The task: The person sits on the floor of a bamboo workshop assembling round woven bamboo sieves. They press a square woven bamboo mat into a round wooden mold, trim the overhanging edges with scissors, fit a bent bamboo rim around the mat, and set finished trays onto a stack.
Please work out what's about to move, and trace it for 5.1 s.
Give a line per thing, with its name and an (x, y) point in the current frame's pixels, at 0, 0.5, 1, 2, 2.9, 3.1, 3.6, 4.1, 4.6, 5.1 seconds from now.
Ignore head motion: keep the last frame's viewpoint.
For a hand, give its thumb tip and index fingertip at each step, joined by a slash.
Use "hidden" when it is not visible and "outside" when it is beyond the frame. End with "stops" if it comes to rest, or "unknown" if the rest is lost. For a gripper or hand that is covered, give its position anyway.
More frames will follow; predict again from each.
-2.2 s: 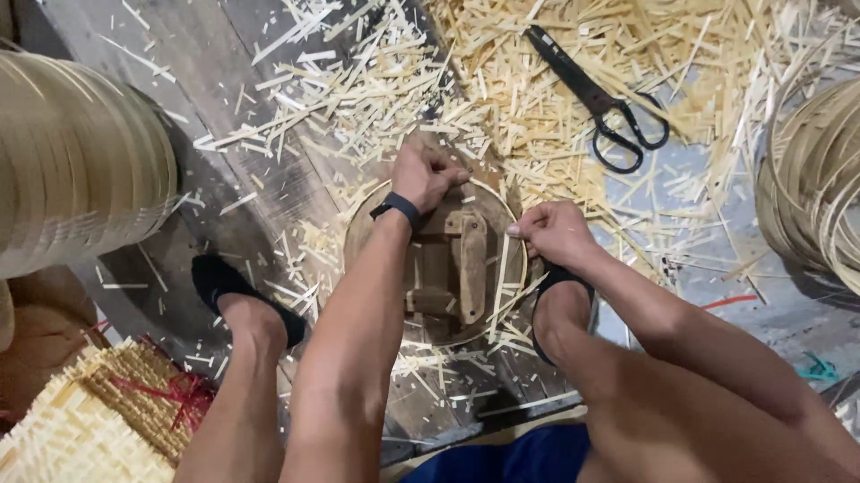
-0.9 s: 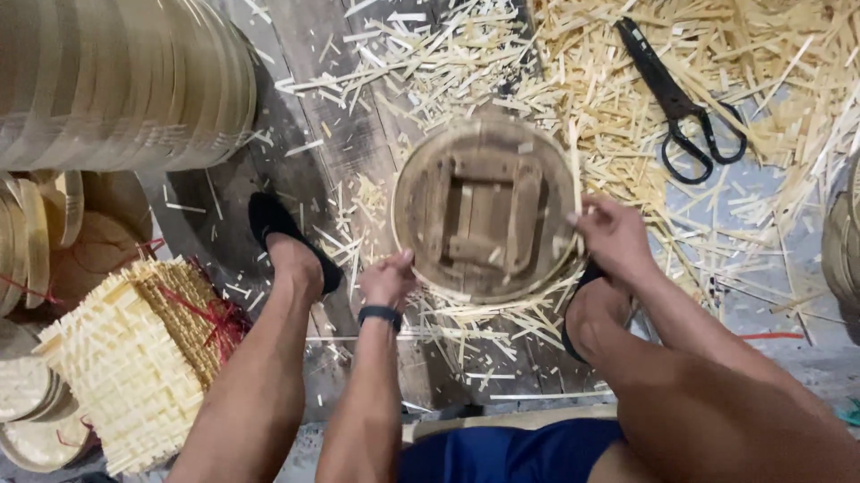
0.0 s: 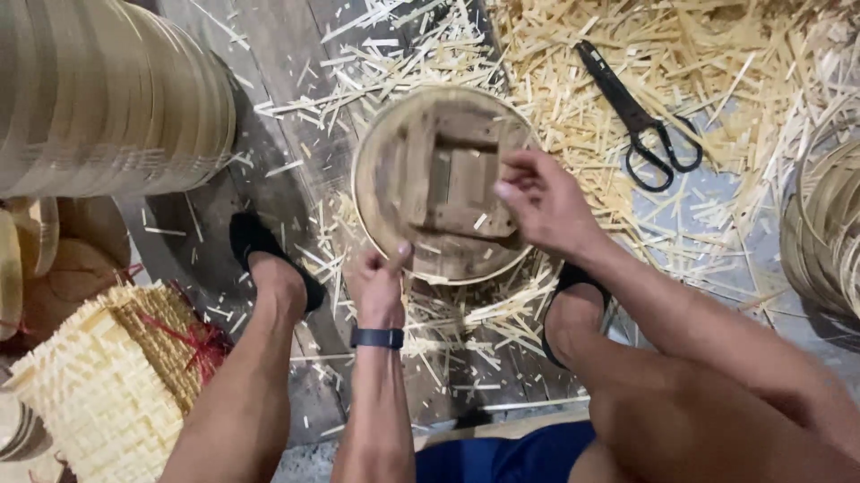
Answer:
round wooden mold: (450, 184) (558, 185) (491, 186) (473, 193) (473, 193) (473, 193) (473, 193) (473, 193) hidden hidden
round woven bamboo tray: (447, 185) (494, 118) (387, 115) (359, 69) outside outside outside hidden hidden hidden
square woven bamboo mat: (91, 396) (91, 396) (91, 396) (91, 396) (91, 396) (91, 396) (91, 396) (39, 414) (406, 230) (442, 181)
left hand: (405, 241)/(394, 247) (430, 203)/(404, 165) (252, 124)/(285, 147) (339, 206)/(361, 181) outside outside (204, 384)/(172, 398) (140, 404)/(122, 403) (369, 349)/(384, 303) (373, 217)/(360, 219)
right hand: (502, 185)/(509, 157) (623, 120)/(547, 133) (589, 174)/(539, 178) (582, 230)/(566, 241) (581, 227)/(568, 241) (581, 228)/(570, 241) (559, 220)/(554, 245) (517, 241)/(511, 258) (579, 162)/(525, 182) (538, 171)/(545, 160)

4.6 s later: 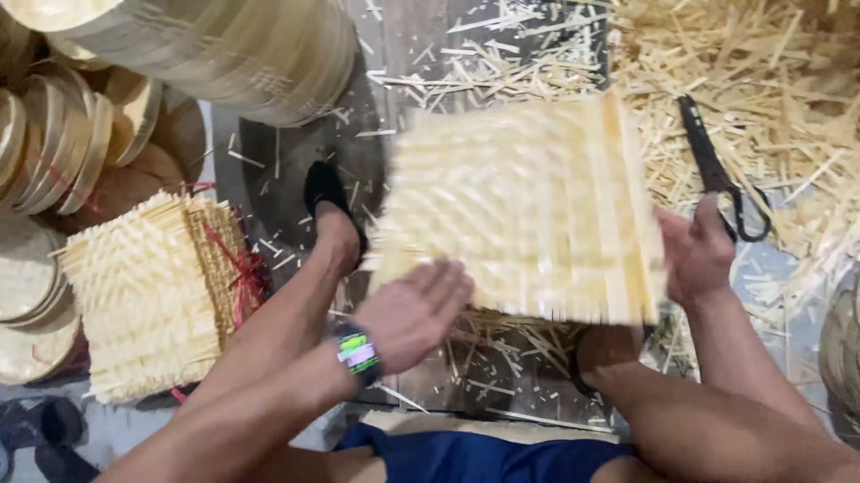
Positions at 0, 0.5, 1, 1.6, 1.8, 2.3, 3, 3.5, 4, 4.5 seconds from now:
square woven bamboo mat: (517, 212) (528, 191) (533, 185) (525, 184) (525, 188) (528, 185) stops
bent bamboo rim hoop: hidden hidden hidden hidden hidden outside outside outside (624, 150) (553, 141)
left hand: (433, 317)/(461, 278) (442, 209)/(427, 208) (469, 225)/(460, 220) (440, 205)/(425, 195) (439, 209)/(420, 205) (451, 203)/(423, 191) (449, 188)/(394, 175) (636, 186)/(676, 190) (451, 149)/(481, 154) (409, 166)/(425, 156)
right hand: (674, 202)/(614, 208) (619, 206)/(626, 200) (526, 243)/(525, 202) (527, 243)/(531, 201) (620, 234)/(640, 192) outside outside outside (840, 109)/(813, 69) (703, 136)/(709, 111)

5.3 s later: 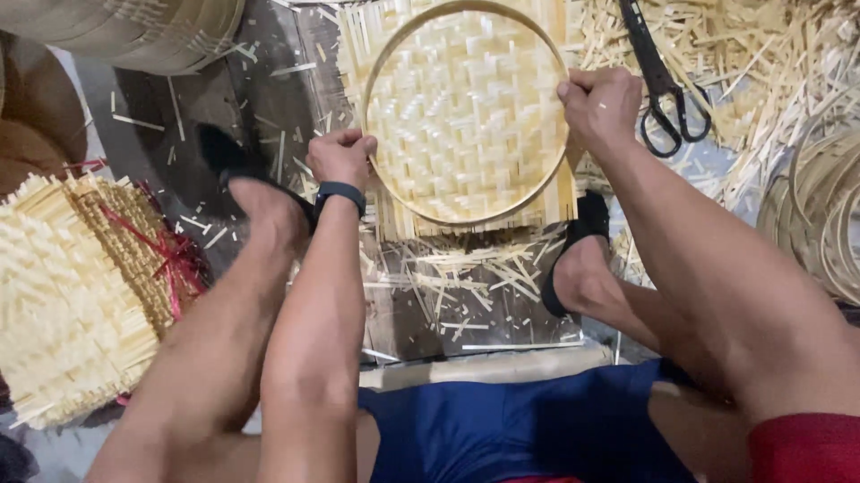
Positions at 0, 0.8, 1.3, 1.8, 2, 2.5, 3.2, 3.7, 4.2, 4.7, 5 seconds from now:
square woven bamboo mat: (460, 114) (460, 114) (460, 114) (465, 110) (482, 119) (476, 109) (455, 109) (455, 109) (466, 36) (469, 137) (472, 137)
bent bamboo rim hoop: (466, 113) (467, 111) (480, 106) (474, 102) (486, 111) (479, 105) (456, 111) (456, 111) (470, 26) (470, 135) (474, 134)
large black scissors: (658, 81) (658, 81) (658, 81) (658, 81) (658, 81) (658, 81) (658, 81) (658, 81) (658, 81) (658, 81) (633, 87)
left hand: (368, 142)/(359, 135) (372, 145)/(363, 140) (444, 42)/(428, 5) (450, 8)/(448, 1) outside/(451, 25) outside/(432, 22) (324, 85)/(326, 97) (327, 102)/(341, 124) (277, 64)/(312, 32) (369, 98)/(372, 102) (505, 87)/(421, 84)
right hand: (563, 84)/(574, 70) (567, 84)/(579, 77) (461, 207)/(464, 151) (465, 65)/(465, 48) outside outside/(543, 41) outside (585, 107)/(570, 116) (636, 40)/(612, 25) (587, 113)/(572, 127) (640, 132)/(673, 102)

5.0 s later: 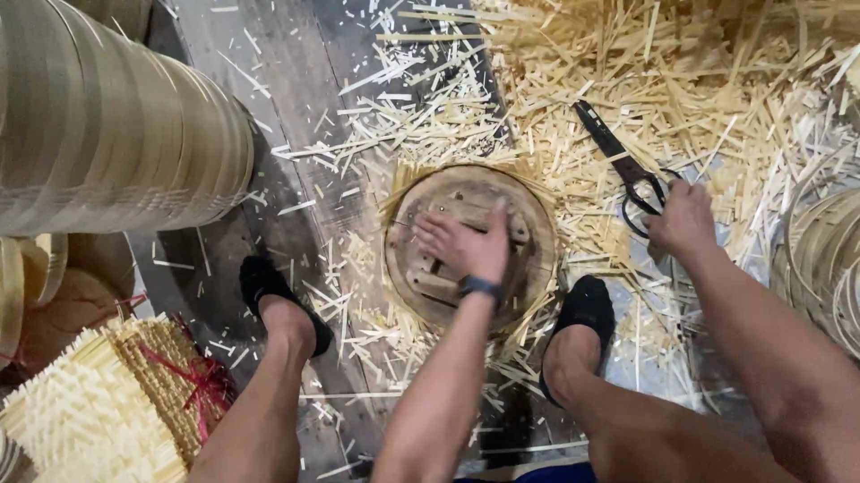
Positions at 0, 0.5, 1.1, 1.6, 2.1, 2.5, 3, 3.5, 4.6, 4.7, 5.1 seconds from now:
large black scissors: (630, 169) (610, 216) (575, 203) (559, 190) (563, 186) (571, 198) (579, 200) (566, 198) (548, 190) (526, 188) (549, 188)
left hand: (492, 204)/(417, 212) (513, 248)/(463, 197) (516, 270)/(480, 205) (506, 291)/(503, 221) (486, 306)/(510, 241) (517, 268)/(465, 229) (510, 302)/(486, 242) (477, 317)/(488, 260) (511, 286)/(481, 220) (512, 287)/(482, 220) (493, 313)/(502, 242)
right hand: (646, 212)/(675, 180) (608, 242)/(640, 231) (588, 219)/(608, 196) (583, 218)/(608, 196) (580, 216)/(610, 195) (590, 223)/(620, 207) (600, 214)/(618, 198) (590, 214)/(611, 198) (567, 208)/(588, 194) (557, 206)/(579, 194) (573, 209)/(596, 191)

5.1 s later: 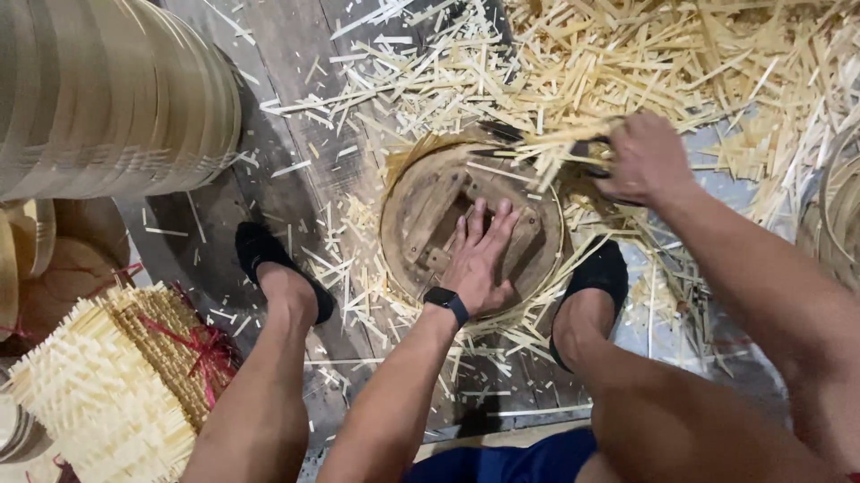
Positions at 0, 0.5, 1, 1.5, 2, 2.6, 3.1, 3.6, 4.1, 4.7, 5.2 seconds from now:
round wooden mold: (472, 231) (469, 231) (467, 235) (472, 233) (476, 234) (475, 233) (480, 238) (470, 241) (477, 247) (481, 247) (485, 249)
bent bamboo rim hoop: (472, 231) (469, 231) (467, 235) (471, 233) (476, 233) (475, 233) (480, 238) (470, 241) (478, 246) (482, 246) (486, 248)
large black scissors: (567, 150) (574, 172) (580, 169) (580, 171) (571, 170) (584, 173) (590, 172) (616, 140) (566, 156) (581, 151) (563, 144)
left hand: (504, 287)/(513, 211) (540, 249)/(472, 208) (536, 233)/(470, 207) (538, 261)/(491, 213) (534, 282)/(501, 222) (536, 285)/(500, 223) (515, 307)/(512, 238) (478, 317)/(499, 256) (468, 312)/(502, 274) (474, 320)/(506, 278) (482, 310)/(507, 281)
right hand: (593, 172)/(620, 151) (594, 206)/(622, 172) (605, 201)/(626, 172) (601, 199)/(630, 177) (597, 197)/(622, 171) (593, 194)/(630, 182) (611, 185)/(635, 162) (627, 169)/(660, 157) (603, 166)/(627, 163) (622, 150)/(638, 145) (597, 160)/(619, 152)

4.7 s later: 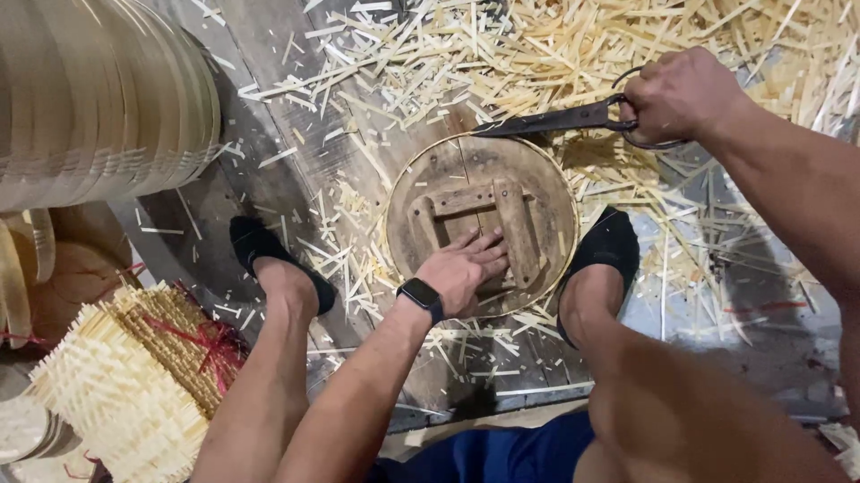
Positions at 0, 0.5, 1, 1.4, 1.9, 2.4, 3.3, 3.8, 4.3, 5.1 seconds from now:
round wooden mold: (481, 225) (485, 228) (485, 229) (485, 229) (485, 229) (485, 229) (485, 229) (473, 182) (517, 220) (481, 314)
square woven bamboo mat: hidden hidden hidden hidden hidden hidden hidden (424, 155) (287, 159) (461, 191)
bent bamboo rim hoop: (481, 225) (485, 229) (490, 233) (489, 232) (479, 229) (480, 221) (471, 176) (432, 153) (283, 158) (461, 191)
large black scissors: (586, 117) (566, 110) (656, 92) stops
left hand: (475, 303)/(507, 259) (482, 292)/(508, 262) (542, 148)/(531, 142) (547, 146)/(519, 136) (402, 183)/(395, 186) (401, 265)/(398, 267) (444, 264)/(425, 262) (427, 246)/(381, 216) (194, 220)/(202, 189) (405, 167)/(365, 145)
right hand: (632, 113)/(650, 106) (604, 125)/(629, 115) (590, 205)/(596, 204) (575, 211)/(582, 214) (564, 232)/(576, 223) (563, 229)/(577, 217) (565, 201)/(577, 191) (497, 133)/(459, 123) (577, 175)/(521, 164) (542, 134)/(578, 70)

